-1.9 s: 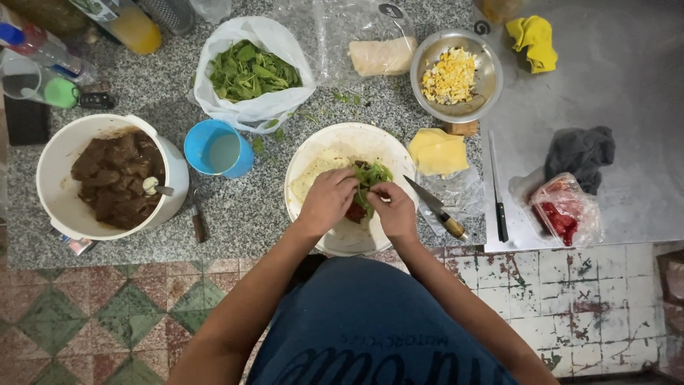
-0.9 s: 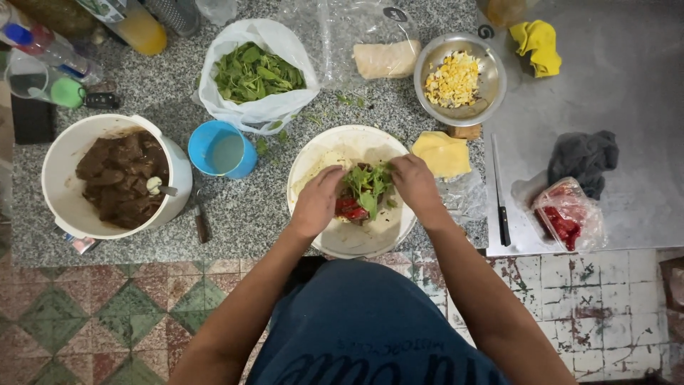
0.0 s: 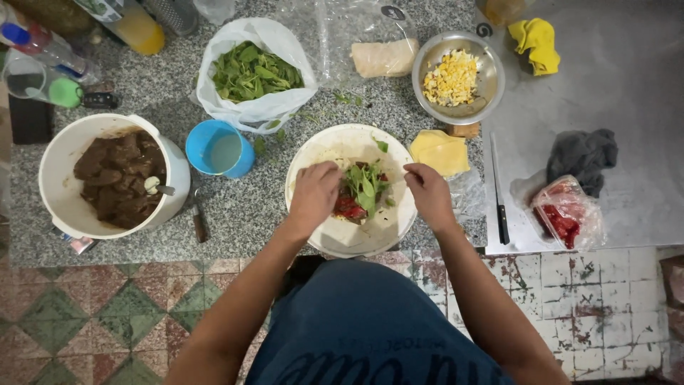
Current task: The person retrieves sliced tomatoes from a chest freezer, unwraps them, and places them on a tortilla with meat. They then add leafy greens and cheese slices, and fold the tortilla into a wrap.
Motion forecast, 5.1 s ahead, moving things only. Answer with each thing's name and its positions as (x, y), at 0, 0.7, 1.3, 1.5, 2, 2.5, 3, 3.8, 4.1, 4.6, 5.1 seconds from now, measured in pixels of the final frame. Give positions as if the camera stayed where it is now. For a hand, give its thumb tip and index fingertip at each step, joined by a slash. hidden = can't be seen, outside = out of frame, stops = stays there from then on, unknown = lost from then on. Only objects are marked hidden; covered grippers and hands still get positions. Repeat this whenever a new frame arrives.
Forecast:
left hand: (339, 184)/(345, 176) (381, 132)/(376, 133) (336, 201)/(332, 202) (321, 198)/(324, 197) (266, 196)/(268, 191) (232, 120)/(241, 123) (274, 143)/(284, 136) (258, 142)/(259, 143) (242, 114)/(261, 110) (238, 73)/(248, 63) (233, 69)/(237, 73)
right hand: (406, 176)/(404, 166) (425, 188)/(428, 179) (359, 199)/(358, 196) (355, 195)/(351, 190) (375, 191)/(363, 174) (407, 215)/(404, 198) (341, 156)/(332, 136) (273, 89)/(268, 80) (265, 69)/(263, 64) (264, 81)/(261, 78) (260, 82)/(257, 80)

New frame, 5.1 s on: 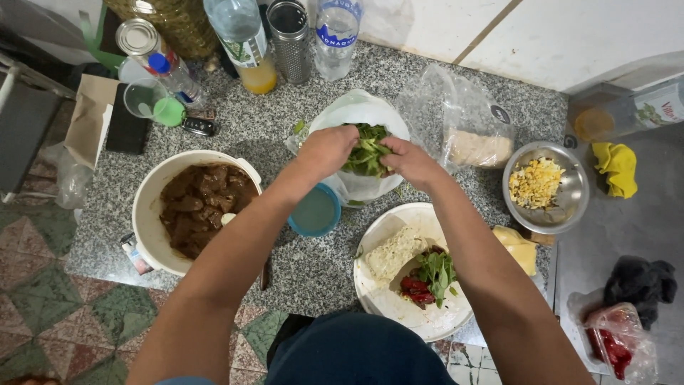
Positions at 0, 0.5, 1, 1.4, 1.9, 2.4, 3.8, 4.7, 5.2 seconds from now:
handful of leafy greens: (371, 156) (372, 153) (406, 164) (439, 263) (432, 280) (428, 282) (434, 282) (423, 276) (431, 282)
left hand: (358, 142)/(356, 144) (358, 146)/(361, 140) (345, 143)/(348, 151) (321, 274)/(321, 263) (423, 290)/(429, 274) (426, 296)/(432, 282) (432, 292)/(442, 276) (420, 295)/(432, 279) (432, 289)/(444, 276)
right hand: (379, 160)/(372, 154) (380, 150)/(375, 155) (404, 152)/(395, 156) (445, 265)/(439, 261) (448, 308)/(452, 285) (448, 317)/(440, 301) (468, 310)/(472, 301) (457, 288)/(460, 282) (466, 286)/(468, 278)

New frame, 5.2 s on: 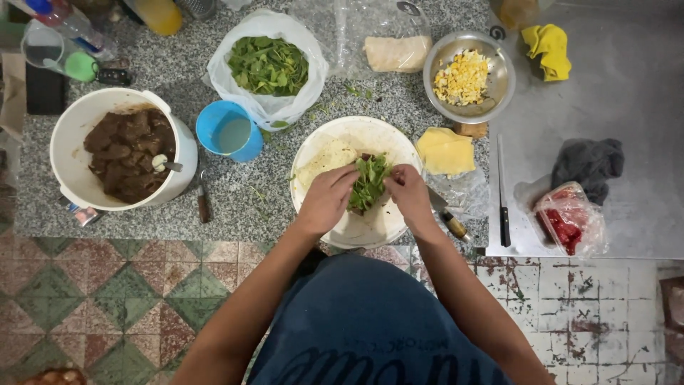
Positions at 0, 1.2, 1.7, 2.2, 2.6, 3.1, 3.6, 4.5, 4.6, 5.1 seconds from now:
single green leaf: (266, 136) (266, 136) (266, 136) (266, 136) (266, 136) (270, 140) (275, 144) (346, 177) (359, 176) (372, 206)
left hand: (351, 186)/(361, 171) (355, 176)/(361, 161) (343, 199)/(347, 177) (342, 203)/(342, 182) (282, 199)/(284, 187) (273, 162)/(272, 143) (269, 161)/(271, 170) (346, 181)/(347, 177) (359, 182)/(362, 180) (369, 213)/(374, 195)
right hand: (386, 180)/(390, 174) (407, 181)/(401, 166) (390, 183)/(381, 164) (407, 212)/(404, 196) (424, 226)/(423, 209) (425, 242)/(421, 228) (419, 243)/(416, 227) (413, 231)/(411, 217) (404, 219)/(403, 205) (380, 219)/(379, 223)

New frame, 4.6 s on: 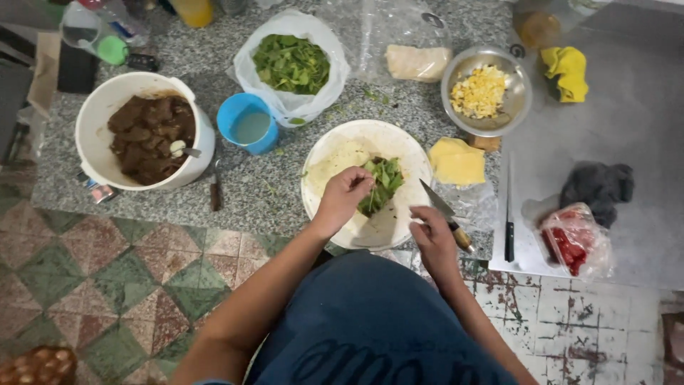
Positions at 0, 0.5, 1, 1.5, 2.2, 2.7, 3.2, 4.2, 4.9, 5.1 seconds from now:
single green leaf: (371, 176) (382, 207) (372, 197) hidden hidden hidden hidden hidden hidden hidden
left hand: (370, 181)/(373, 179) (378, 212)/(385, 195) (375, 194)/(376, 190) (374, 185)/(375, 184) (382, 187)/(388, 172) (404, 192)/(400, 184) (405, 192)/(398, 186) (407, 168)/(406, 162) (378, 158)/(383, 161) (381, 159)/(383, 163)
right hand: (412, 221)/(412, 207) (388, 219)/(387, 223) (401, 202)/(399, 199) (442, 224)/(440, 213) (415, 208)/(413, 183) (408, 176)/(409, 175) (417, 178)/(417, 176) (419, 170)/(417, 167) (445, 195)/(443, 189) (466, 209)/(459, 194)

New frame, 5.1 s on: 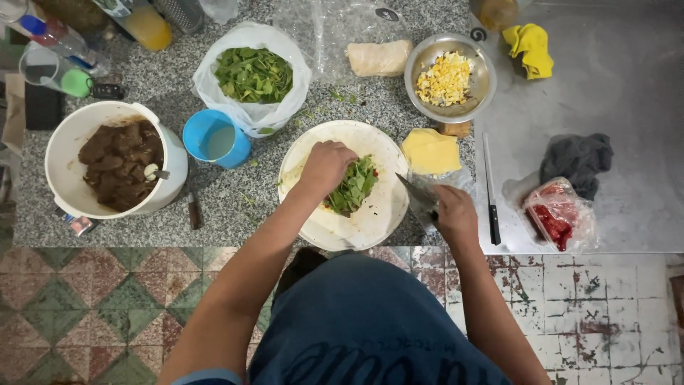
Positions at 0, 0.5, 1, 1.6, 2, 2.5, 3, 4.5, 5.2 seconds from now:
left hand: (352, 158)/(356, 161) (316, 159)/(328, 149) (295, 228)/(296, 218) (334, 210)/(321, 201) (341, 216)/(325, 195) (301, 231)/(297, 215) (249, 252)/(247, 255) (298, 207)/(302, 194) (302, 251)/(303, 239)
right hand: (441, 197)/(434, 184) (440, 197)/(441, 188) (419, 220)/(419, 207) (404, 236)/(403, 224) (405, 241)/(403, 228) (418, 238)/(414, 223) (430, 217)/(434, 201) (418, 231)/(422, 218) (444, 164)/(455, 142)

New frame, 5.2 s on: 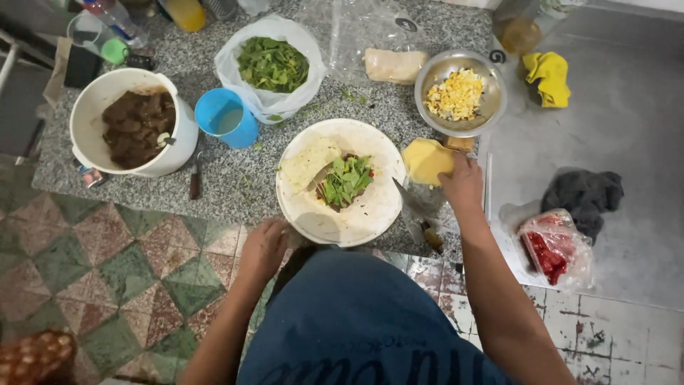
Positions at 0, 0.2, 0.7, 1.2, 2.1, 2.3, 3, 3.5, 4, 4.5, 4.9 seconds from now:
yellow cheese slice: (430, 161) (429, 161) (430, 161) (389, 190) (352, 173) (352, 173) (352, 173) (352, 173) (352, 173) (352, 173) hidden
yellow cheese slice: hidden hidden hidden (424, 156) (424, 156) (427, 159) (425, 159) (425, 158) (424, 160) (406, 163) (327, 202)
left hand: (285, 235)/(289, 224) (290, 239)/(293, 228) (325, 214)/(333, 192) (357, 187)/(353, 163) (328, 180)/(332, 171) (336, 188)/(340, 176) (330, 189)/(332, 180) (319, 196)/(321, 185) (309, 204)/(315, 194) (308, 201)/(313, 189) (322, 199)/(319, 194)
right hand: (442, 176)/(456, 155) (441, 175)/(452, 157) (444, 171)/(447, 162) (400, 191)/(399, 166) (416, 155)/(420, 141) (445, 165)/(452, 154) (444, 164)/(446, 160) (443, 165)/(449, 156) (442, 164)/(446, 158) (412, 159)/(409, 149) (335, 182)/(332, 173)

